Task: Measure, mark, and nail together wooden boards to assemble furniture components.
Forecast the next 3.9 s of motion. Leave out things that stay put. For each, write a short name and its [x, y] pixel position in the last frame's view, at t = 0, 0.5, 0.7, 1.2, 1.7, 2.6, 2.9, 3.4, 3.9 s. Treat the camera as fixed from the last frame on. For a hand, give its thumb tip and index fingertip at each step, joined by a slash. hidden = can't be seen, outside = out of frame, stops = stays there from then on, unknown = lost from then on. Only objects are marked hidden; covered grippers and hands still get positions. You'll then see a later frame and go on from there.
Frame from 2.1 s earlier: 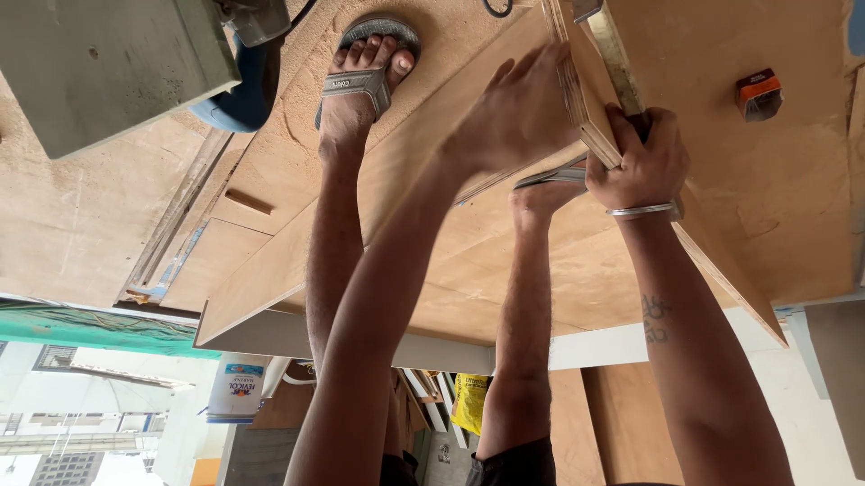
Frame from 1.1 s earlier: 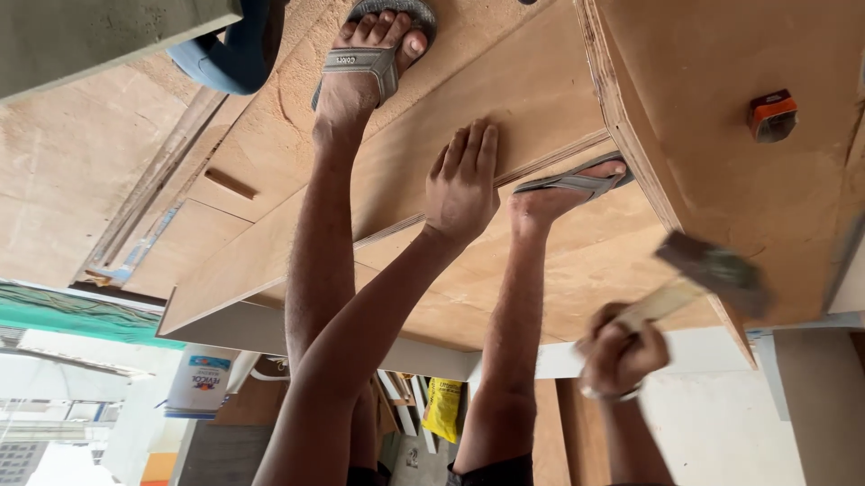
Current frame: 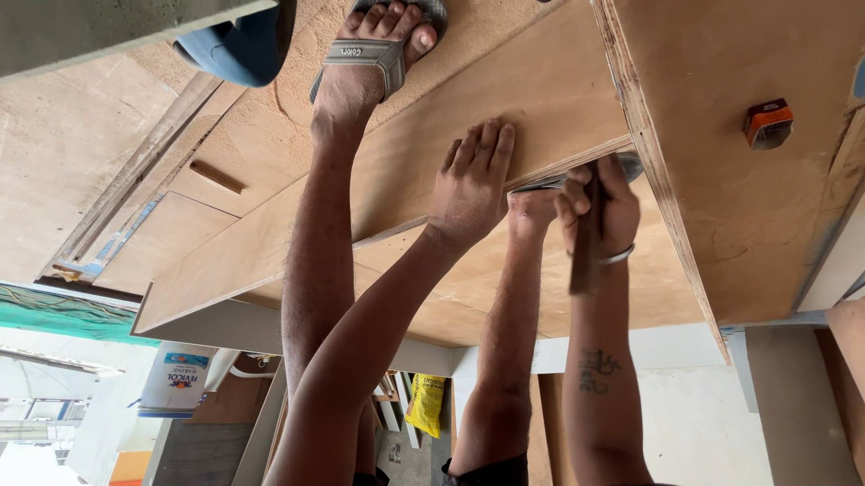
hammer with wooden handle: [589, 209] [609, 207] [608, 207] [541, 255] [495, 258] [452, 278] [438, 285] [438, 221] [557, 270]
small metal nail: hidden hidden hidden hidden hidden hidden hidden [764, 121] [766, 45]
left hand: [495, 170]/[502, 124] [496, 173]/[505, 125] [496, 174]/[506, 126] [576, 91]/[590, 41] [588, 35]/[583, 16] [757, 110]/[767, 109] [746, 108]/[750, 105] [758, 125]/[762, 120] [770, 50]/[767, 42]
right hand: [609, 161]/[594, 150] [625, 153]/[610, 147] [625, 153]/[611, 143] [556, 263]/[539, 231] [503, 257]/[503, 228] [532, 213]/[529, 190] [563, 163]/[560, 149] [539, 158]/[531, 150] [574, 267]/[563, 234]

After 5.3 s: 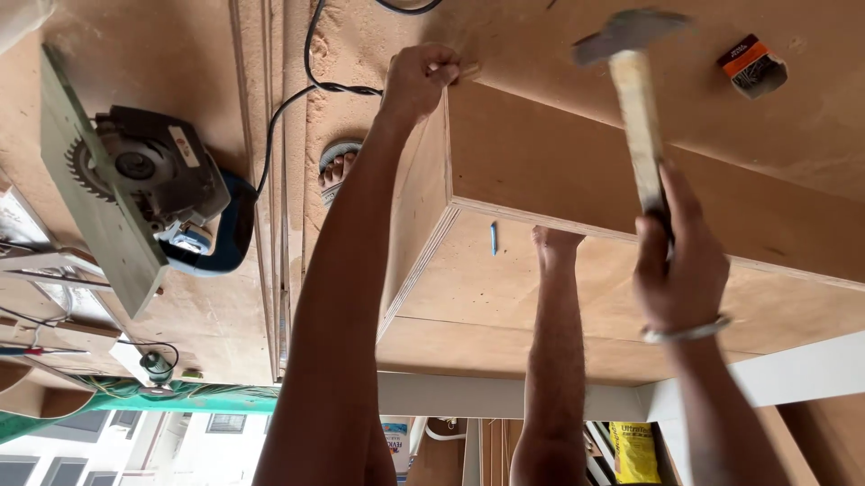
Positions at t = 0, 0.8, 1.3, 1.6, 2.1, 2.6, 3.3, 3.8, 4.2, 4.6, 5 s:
hammer with wooden handle: [643, 142] [554, 87] [542, 79] [546, 83] [643, 69] [530, 108] [582, 120] [556, 129] [555, 129] [641, 248] [529, 298]
left hand: [455, 67]/[458, 58] [449, 72]/[456, 66] [449, 72]/[455, 67] [451, 78]/[454, 73] [451, 80]/[454, 79] [449, 82]/[453, 82] [440, 244]/[422, 210] [440, 244]/[425, 212] [428, 240]/[414, 208] [431, 238]/[419, 217] [448, 238]/[422, 219]
right hand: [644, 221]/[671, 169] [591, 146]/[586, 97] [575, 138]/[572, 95] [581, 139]/[581, 93] [603, 109]/[612, 67] [582, 149]/[589, 104] [552, 240]/[584, 189] [561, 205]/[577, 183] [561, 204]/[575, 183] [617, 316]/[634, 284] [535, 332]/[541, 289]

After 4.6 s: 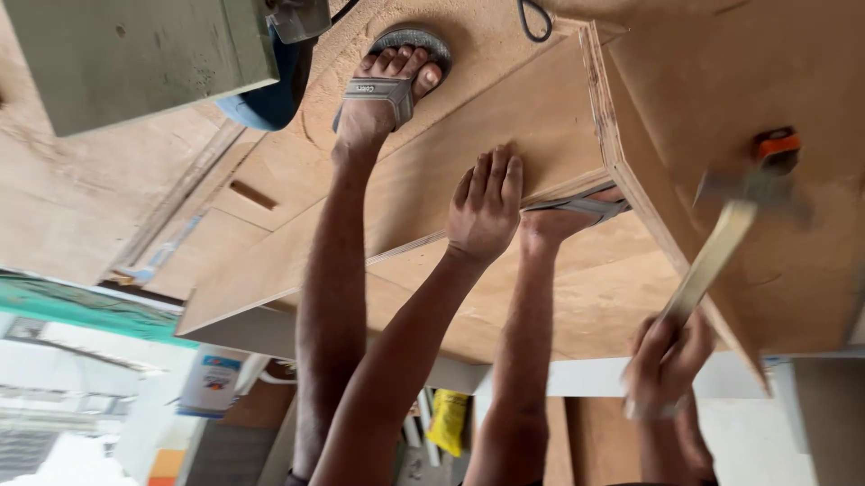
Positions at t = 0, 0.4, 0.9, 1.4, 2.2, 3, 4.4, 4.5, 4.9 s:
hammer with wooden handle: [708, 267] [566, 276] [600, 231] [565, 259] [735, 112] outside [670, 126] [778, 127] [781, 136]
left hand: [507, 182]/[509, 154] [521, 189]/[505, 157] [540, 209]/[503, 150] [541, 208]/[504, 151] [492, 183]/[508, 144] [496, 181]/[508, 145] stops
right hand: [660, 318]/[680, 295] [569, 310]/[575, 270] [616, 201]/[588, 191] [579, 254]/[569, 232] [703, 193]/[731, 151] [847, 175]/[853, 169] [701, 184]/[721, 156] [751, 187]/[763, 170] [745, 193]/[755, 177]

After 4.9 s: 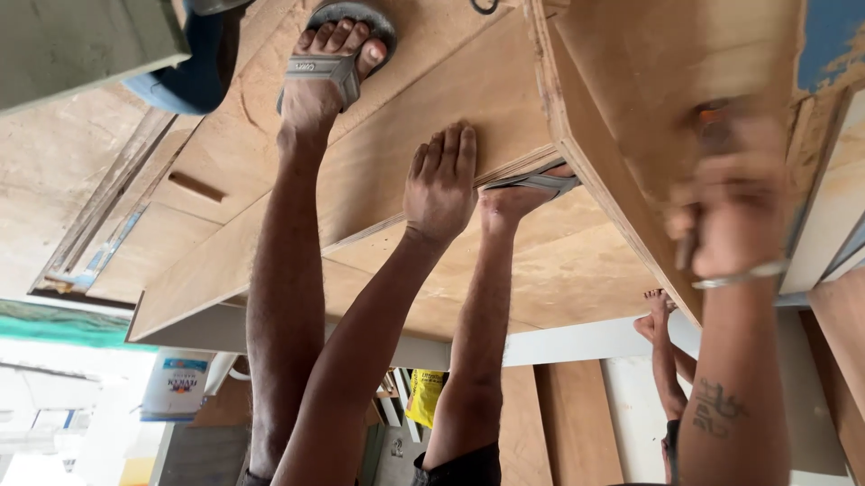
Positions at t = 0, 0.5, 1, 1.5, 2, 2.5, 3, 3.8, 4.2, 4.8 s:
hammer with wooden handle: [730, 94] [794, 157] [764, 150] [634, 93] [703, 90] [664, 106] [662, 111] [670, 106] stops
left hand: [462, 159]/[463, 126] [464, 157]/[464, 124] [465, 158]/[467, 124] [468, 157]/[468, 123] [467, 162]/[470, 123] [487, 168]/[474, 104] outside [545, 102]/[556, 48] [551, 199]/[531, 98] [544, 207]/[549, 115]
right hand: [699, 154]/[707, 137] [704, 137]/[691, 127] [756, 150]/[732, 139] [733, 131]/[717, 127] [691, 154]/[689, 114] [675, 210]/[683, 154] [666, 196]/[682, 175] [665, 195]/[682, 175] [657, 190]/[677, 172] [641, 185]/[668, 170]

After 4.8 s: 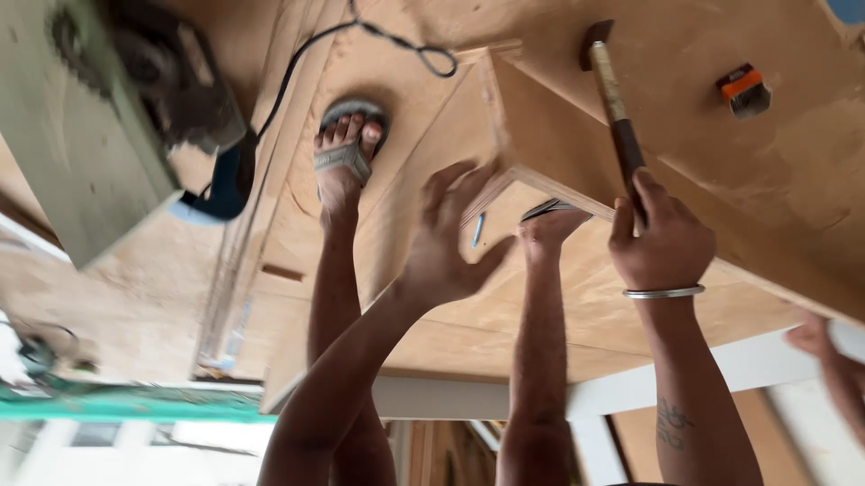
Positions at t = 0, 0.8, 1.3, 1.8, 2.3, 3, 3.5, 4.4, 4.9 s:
hammer with wooden handle: [618, 119] [650, 112] [649, 113] [642, 107] [734, 181] [602, 98] [613, 97] [573, 146] [609, 130]
small metal nail: hidden hidden [538, 39] [512, 66] [491, 69] [500, 75] [495, 82] [509, 93] [509, 93]
left hand: [510, 240]/[484, 167] outside/[570, 3] [509, 40]/[516, 30] [493, 68]/[494, 67] [477, 73]/[481, 65] [482, 82]/[490, 77] [479, 86]/[486, 81] [454, 192]/[449, 156] [453, 194]/[450, 155]
right hand: [621, 196]/[642, 176] [632, 202]/[660, 169] [634, 197]/[662, 168] [645, 182]/[665, 128] [680, 242]/[734, 182] [625, 154]/[635, 108] [621, 153]/[629, 110] [617, 188]/[630, 145] [659, 181]/[655, 162]

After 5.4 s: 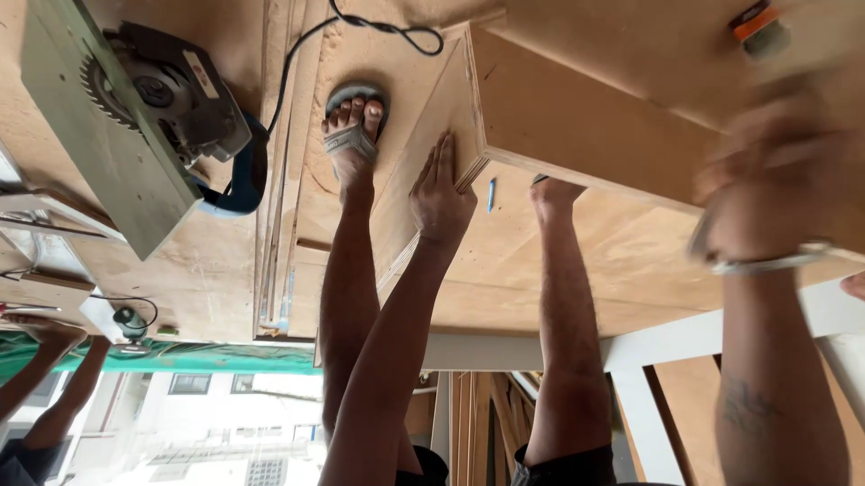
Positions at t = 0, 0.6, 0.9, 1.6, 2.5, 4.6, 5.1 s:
hammer with wooden handle: [770, 115] [585, 113] [781, 121] [772, 108] [717, 142] hidden hidden
left hand: [454, 171]/[444, 136] [455, 169]/[444, 134] [455, 169]/[446, 134] [455, 174]/[447, 138] [454, 173]/[446, 137] [469, 182]/[455, 130] [472, 186]/[458, 132]
right hand: [763, 143]/[734, 140] [600, 166]/[609, 134] [737, 119]/[710, 117] [589, 159]/[601, 124] [566, 175]/[569, 141] unknown

